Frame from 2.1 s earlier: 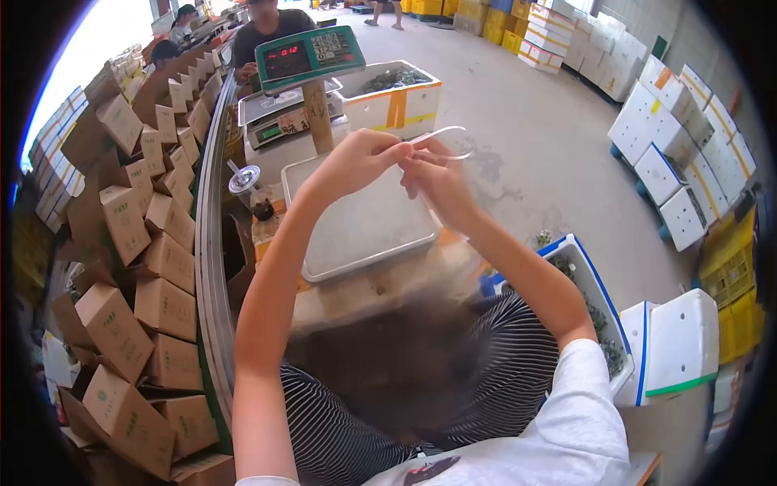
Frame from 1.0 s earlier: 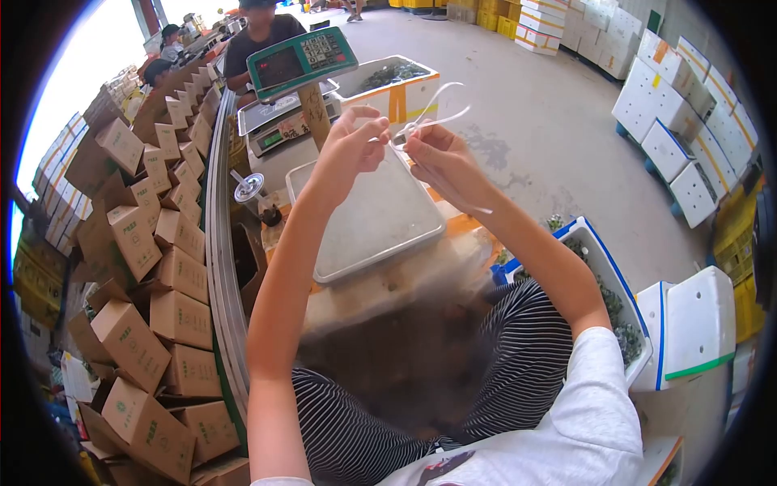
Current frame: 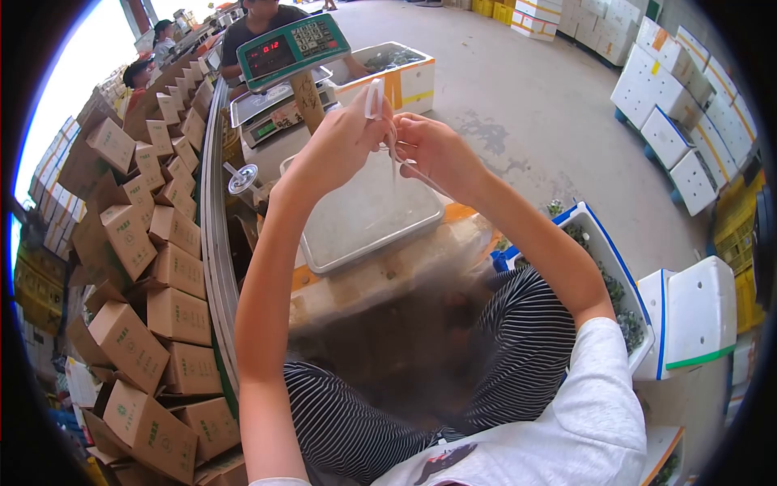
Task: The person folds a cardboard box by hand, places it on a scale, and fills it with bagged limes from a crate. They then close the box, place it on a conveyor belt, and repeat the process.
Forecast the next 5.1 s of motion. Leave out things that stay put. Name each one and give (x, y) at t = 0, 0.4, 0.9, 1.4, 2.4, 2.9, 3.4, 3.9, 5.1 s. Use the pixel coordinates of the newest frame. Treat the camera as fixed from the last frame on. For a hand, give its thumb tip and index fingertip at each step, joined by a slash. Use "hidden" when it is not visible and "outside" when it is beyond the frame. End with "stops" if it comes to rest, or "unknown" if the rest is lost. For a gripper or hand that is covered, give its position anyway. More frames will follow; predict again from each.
white plastic strip: (382, 119) (386, 130) (401, 111) (418, 118) (412, 144) hidden hidden hidden hidden
cardboard box with green print: hidden hidden hidden hidden (402, 343) (402, 343) (402, 343) (402, 343) (398, 362)
left hand: (384, 123)/(384, 121) (386, 128)/(387, 116) (397, 130)/(400, 125) (395, 132)/(406, 124) (392, 115)/(391, 130) (436, 228)/(420, 235) (414, 240)/(408, 226) (390, 366)/(380, 347) (381, 379)/(384, 346)
right hand: (401, 125)/(388, 126) (395, 141)/(383, 151) (395, 142)/(398, 145) (423, 128)/(427, 124) (444, 162)/(440, 168) (519, 214)/(524, 204) (412, 178)/(387, 197) (389, 421)/(399, 423) (387, 383)/(391, 392)

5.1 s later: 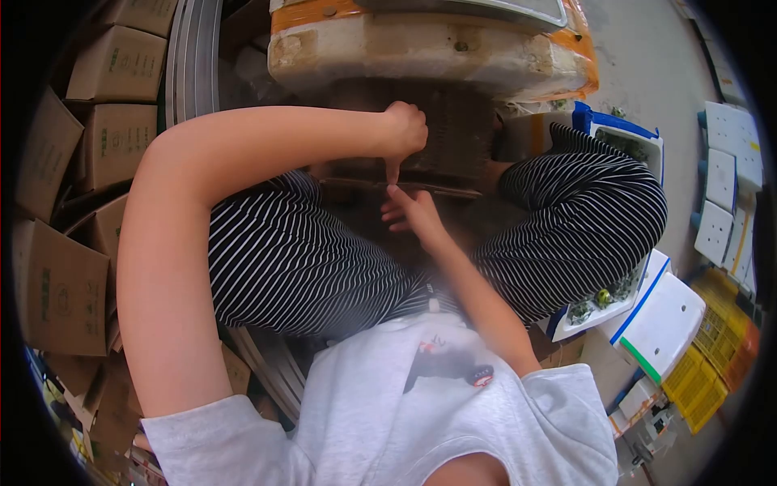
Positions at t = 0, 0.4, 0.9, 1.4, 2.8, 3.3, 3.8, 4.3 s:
cardboard box with green print: (425, 164) (404, 175) (453, 212) (609, 279) outside outside outside outside
left hand: (384, 178)/(402, 135) (391, 163)/(406, 133) (427, 273)/(434, 207) (663, 155)/(632, 134) unknown
right hand: (390, 185)/(387, 198) (403, 198)/(392, 205) (433, 246)/(434, 243) (651, 195)/(684, 158) unknown

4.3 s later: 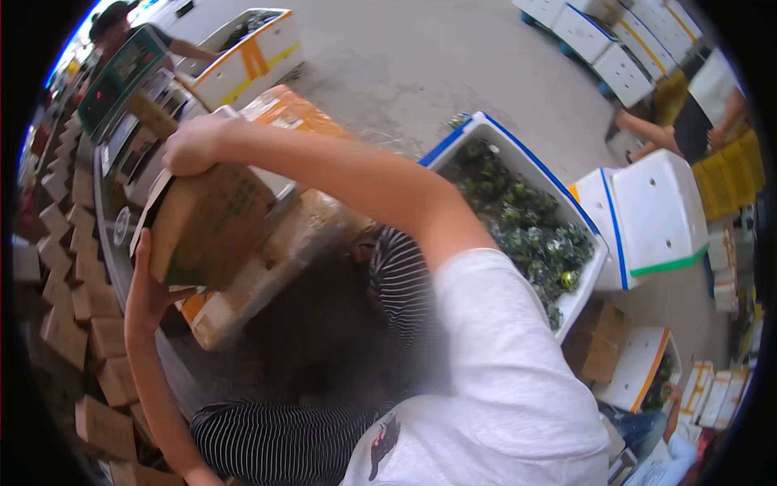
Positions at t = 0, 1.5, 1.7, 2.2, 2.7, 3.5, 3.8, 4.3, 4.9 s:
cardboard box with green print: (206, 227) (204, 223) (209, 233) (187, 206) (200, 205) (201, 214) (194, 215) (199, 208) (186, 192)
left hand: (141, 232)/(157, 225) (183, 238)/(157, 211) (186, 242)/(160, 213) (164, 247)/(154, 234) (171, 237)/(151, 218) (176, 248)/(146, 225) (182, 241)/(149, 213) (177, 231)/(150, 205) (176, 229)/(147, 210)
right hand: (173, 161)/(180, 161) (263, 88)/(258, 78) (433, 140)/(430, 134) (480, 193)/(488, 171) (422, 216)/(416, 203) (449, 231)/(436, 213) (426, 231)/(424, 207) (417, 226)/(411, 198) (454, 209)/(452, 183)

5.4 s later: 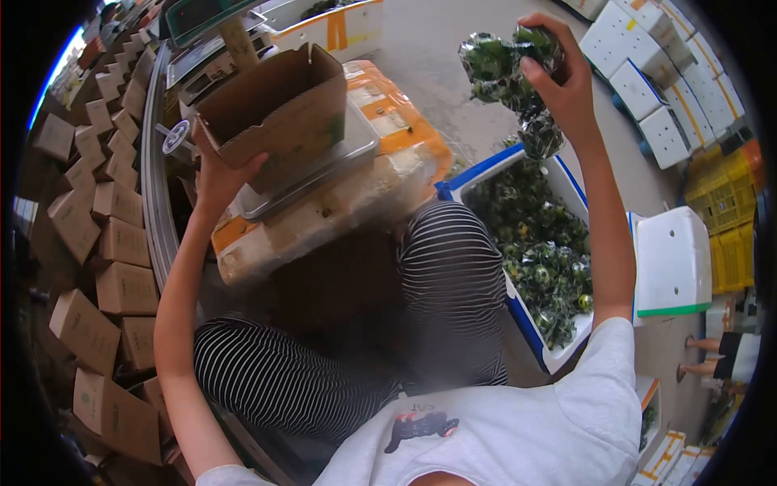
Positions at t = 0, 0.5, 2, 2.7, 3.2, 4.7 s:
cardboard box with green print: (277, 119) (272, 131) (262, 132) (268, 111) (266, 112) (277, 117)
large bunch of bagged limes: (516, 79) (245, 106) (272, 114) hidden hidden hidden
left hand: (260, 155)/(211, 116) (266, 149)/(206, 117) (272, 155)/(199, 125) (259, 134)/(206, 113) (256, 136)/(201, 112) (261, 146)/(216, 109)
right hand: (521, 61)/(521, 28) (220, 123)/(200, 113) (220, 91)/(251, 95) (342, 138)/(334, 133) (381, 237)/(381, 236) (516, 212)/(517, 192)

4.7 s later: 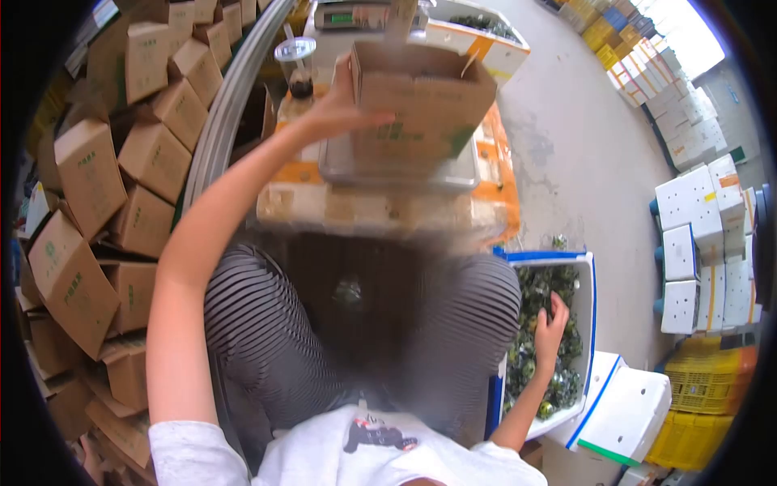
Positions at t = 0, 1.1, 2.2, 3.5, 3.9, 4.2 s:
single bagged lime: (348, 292) (368, 277) hidden hidden hidden hidden
handful of bagged limes: hidden hidden hidden (544, 325) (574, 312) (608, 166)
left hand: (391, 122)/(365, 55) (389, 136)/(354, 52) (383, 125)/(361, 53) (378, 116)/(373, 74) (386, 119)/(363, 59) (390, 125)/(361, 50)
right hand: (544, 310)/(554, 294) (361, 282)/(356, 279) (591, 204)/(588, 200) (529, 329)/(548, 316) (571, 319)/(587, 306) (605, 180)/(627, 157)

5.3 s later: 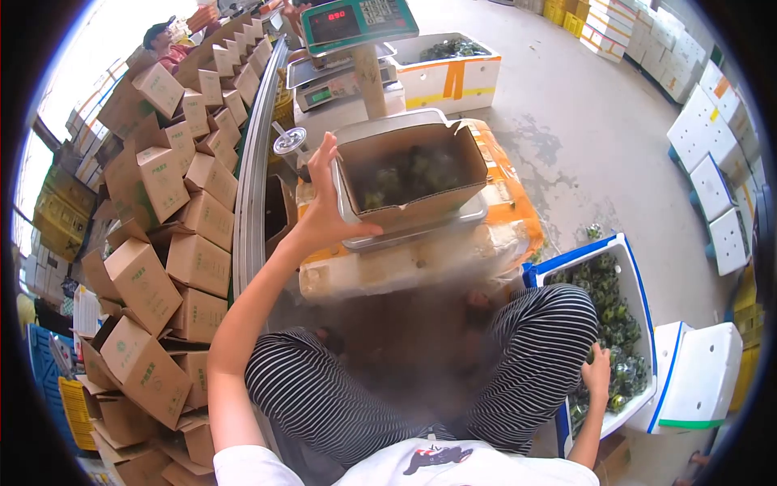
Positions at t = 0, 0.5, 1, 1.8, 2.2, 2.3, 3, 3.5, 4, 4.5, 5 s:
cardboard box with green print: (409, 180) (413, 184) (414, 185) (414, 185) (414, 185) (414, 185) (414, 185) (414, 185) (414, 185) (391, 180) (388, 188)
handful of bagged limes: (592, 358) (501, 127) (402, 194) (402, 194) (402, 194) (402, 194) hidden hidden hidden hidden hidden
single bagged lime: hidden hidden hidden hidden hidden hidden (426, 92) (445, 75) (597, 275) hidden hidden
left hand: (380, 231)/(329, 135) (387, 216)/(348, 139) (392, 228)/(346, 136) (224, 401)/(189, 267) outside/(182, 480) outside/(263, 450) (362, 195)/(373, 166) (370, 178)/(377, 138) (333, 173)/(321, 142) (362, 141)/(352, 146) (367, 185)/(354, 181)
right hand: (582, 358)/(593, 342) (510, 162)/(520, 120) (524, 163)/(520, 145) (491, 160)/(483, 148) (449, 174)/(451, 162) (444, 167)/(445, 155) (430, 69)/(434, 65) (452, 49)/(458, 48) (604, 277)/(606, 271) (454, 101)/(445, 94) (393, 163)/(381, 148)

